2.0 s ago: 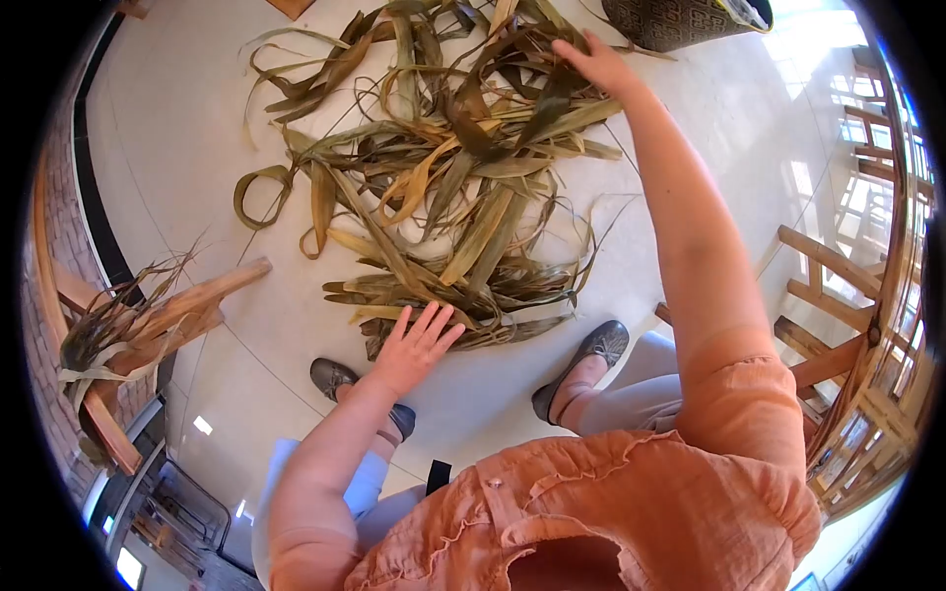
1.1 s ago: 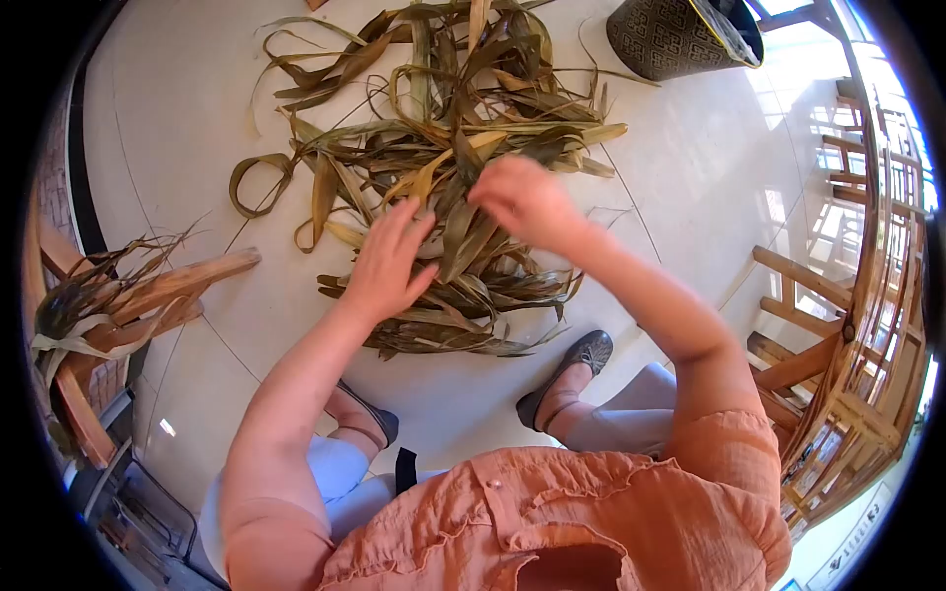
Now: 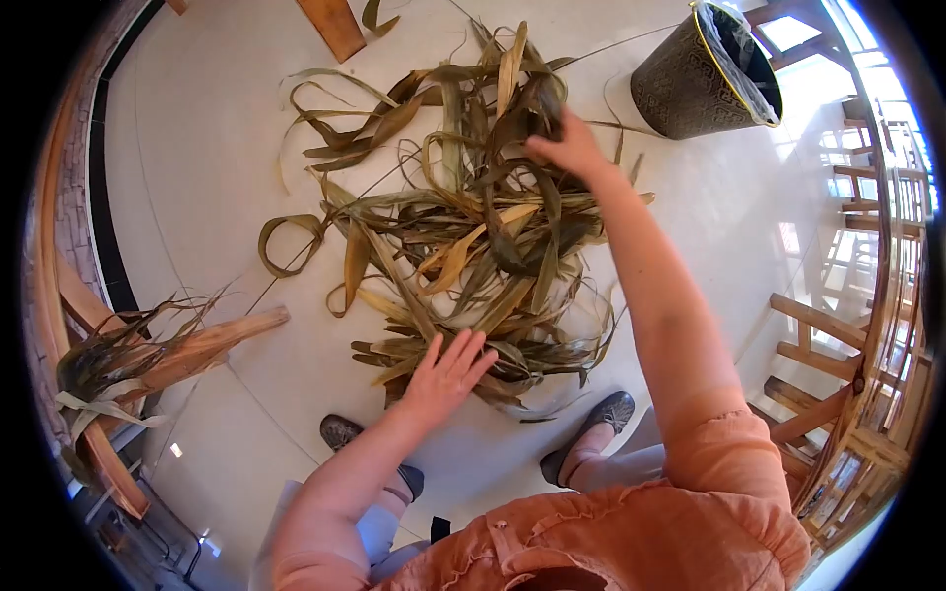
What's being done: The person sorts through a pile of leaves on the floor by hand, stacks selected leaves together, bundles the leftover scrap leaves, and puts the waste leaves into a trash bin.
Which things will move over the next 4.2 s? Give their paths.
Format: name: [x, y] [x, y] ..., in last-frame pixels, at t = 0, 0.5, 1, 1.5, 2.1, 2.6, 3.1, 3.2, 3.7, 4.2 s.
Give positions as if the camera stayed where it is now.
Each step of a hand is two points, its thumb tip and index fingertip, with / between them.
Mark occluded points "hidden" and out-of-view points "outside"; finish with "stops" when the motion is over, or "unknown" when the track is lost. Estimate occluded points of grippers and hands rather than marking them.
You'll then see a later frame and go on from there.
bunch of dried leaves: [473, 251] [474, 306] [465, 299] [480, 285] [474, 257] [473, 259] [490, 268] [487, 267] [456, 260] [483, 262]
left hand: [468, 388]/[490, 353] [455, 307]/[470, 277] [287, 223]/[248, 240] [428, 135]/[423, 114] [410, 92]/[415, 71] [411, 42]/[409, 28] [481, 275]/[482, 223] [487, 287]/[491, 222] [469, 286]/[478, 233] [466, 288]/[484, 243]
right hand: [531, 141]/[557, 108] [488, 306]/[489, 269] [517, 287]/[496, 269] [514, 284]/[497, 272] [504, 253]/[490, 220] [503, 257]/[490, 219] [503, 253]/[493, 222] [501, 260]/[491, 226] [484, 72]/[520, 68] [481, 217]/[472, 212]

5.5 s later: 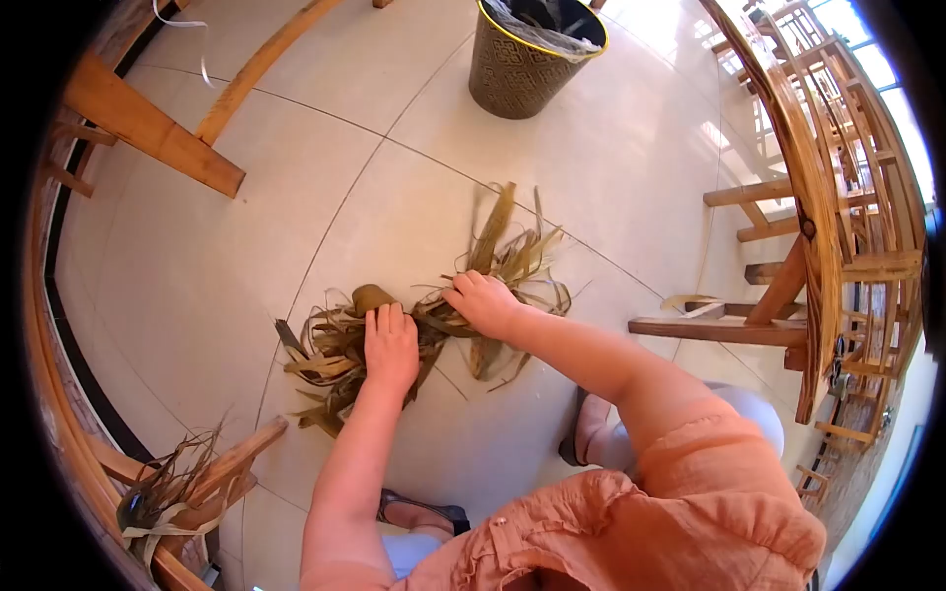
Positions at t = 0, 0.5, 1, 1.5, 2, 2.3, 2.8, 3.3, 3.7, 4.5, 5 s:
bunch of dried leaves: [421, 325] [417, 332] [315, 292] [353, 284] [370, 271] [373, 270] [227, 354] [216, 424] [227, 433] [252, 428] [219, 402]
curled leaf strip: hidden hidden [392, 429] [392, 429] [392, 429] [392, 429] [392, 429] [392, 429] [409, 450] hidden hidden
left hand: [412, 345]/[402, 312] [431, 318]/[400, 284] [301, 278]/[283, 264] [327, 282]/[315, 266] [403, 300]/[374, 277] [374, 299]/[392, 279] [247, 350]/[250, 344] [233, 416]/[229, 400] [244, 429]/[241, 413] [249, 428]/[268, 407] [219, 395]/[233, 381]
right hand: [467, 313]/[450, 291] [416, 270]/[405, 256] [370, 259]/[377, 211] [405, 252]/[368, 266] [395, 286]/[394, 258] [399, 269]/[402, 250] [332, 382]/[310, 336] [360, 342]/[378, 310] [401, 427]/[393, 422] [309, 408]/[297, 406] [326, 413]/[316, 395]

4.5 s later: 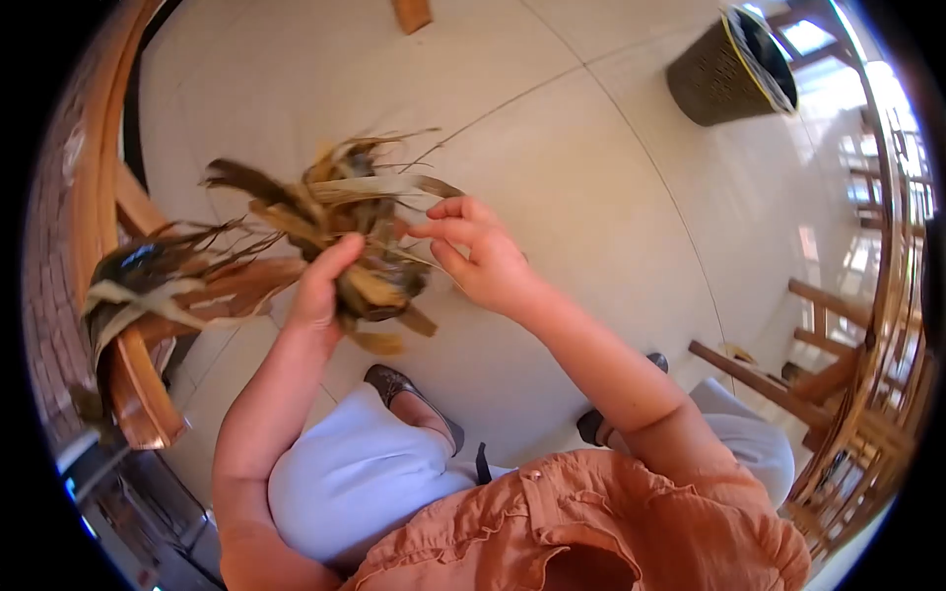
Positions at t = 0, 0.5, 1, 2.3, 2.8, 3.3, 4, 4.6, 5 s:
bunch of dried leaves: [352, 236] [320, 195] [436, 294] [498, 87] [395, 147] [299, 69] [207, 151] [199, 164] [285, 134]
left hand: [353, 234]/[382, 225] [331, 185]/[348, 183] [410, 305]/[420, 272] [539, 138]/[489, 56] [450, 119]/[451, 82] [323, 7]/[436, 19] [125, 136]/[167, 89] [100, 173]/[152, 101] [251, 100]/[283, 91]
right hand: [438, 246]/[424, 238] [432, 264]/[425, 243] [425, 256]/[426, 244] [880, 350]/[880, 355] [452, 102]/[473, 88] [444, 161]/[344, 70] [496, 278]/[504, 260] [415, 240]/[414, 226] [512, 203]/[512, 201]

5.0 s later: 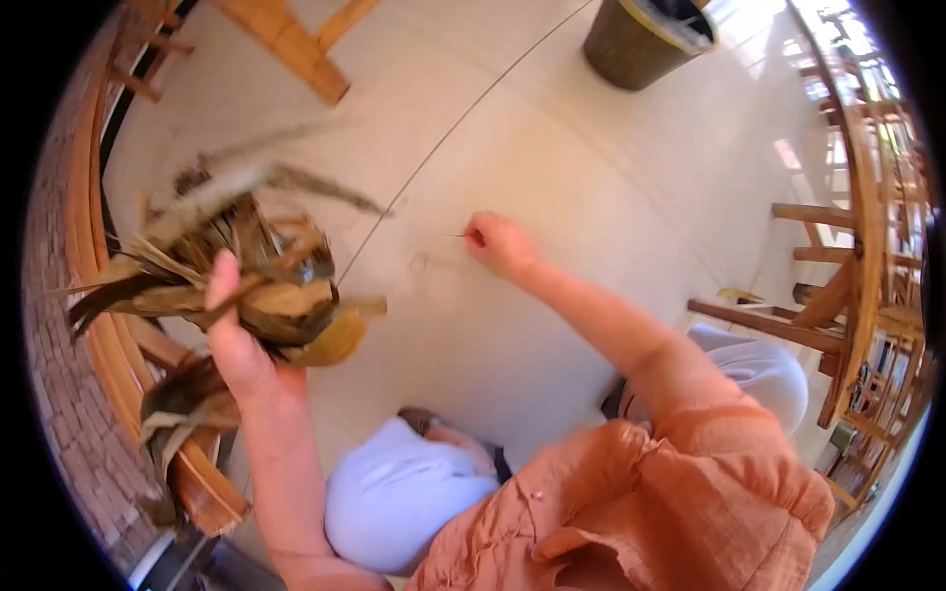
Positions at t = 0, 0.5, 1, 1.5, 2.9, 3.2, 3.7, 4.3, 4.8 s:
bunch of dried leaves: [251, 273] [343, 180] [367, 340] [362, 288] [396, 301] [406, 318] [738, 93] [583, 177] [626, 195]
black trash bin with yellow rim: [646, 38] [646, 38] [656, 24] [621, 133] [690, 167] stops
clear plastic bin liner: [668, 19] [668, 19] [672, 5] [623, 127] [632, 163] [639, 156] [629, 164] [667, 168] [630, 188]
left hand: [217, 262]/[237, 237] [311, 193]/[357, 177] [335, 343]/[356, 284] [343, 314]/[355, 260] [346, 300]/[370, 258] [323, 316]/[359, 235] [719, 61]/[687, 36] [565, 181]/[560, 152] [596, 199]/[598, 177]
right hand: [468, 239]/[467, 238] [391, 234]/[347, 221] [689, 47]/[685, 35] [627, 203]/[624, 186] [653, 126]/[626, 92] [672, 82]/[681, 44] [665, 92]/[648, 86] [698, 102]/[683, 109] [693, 127]/[675, 126]

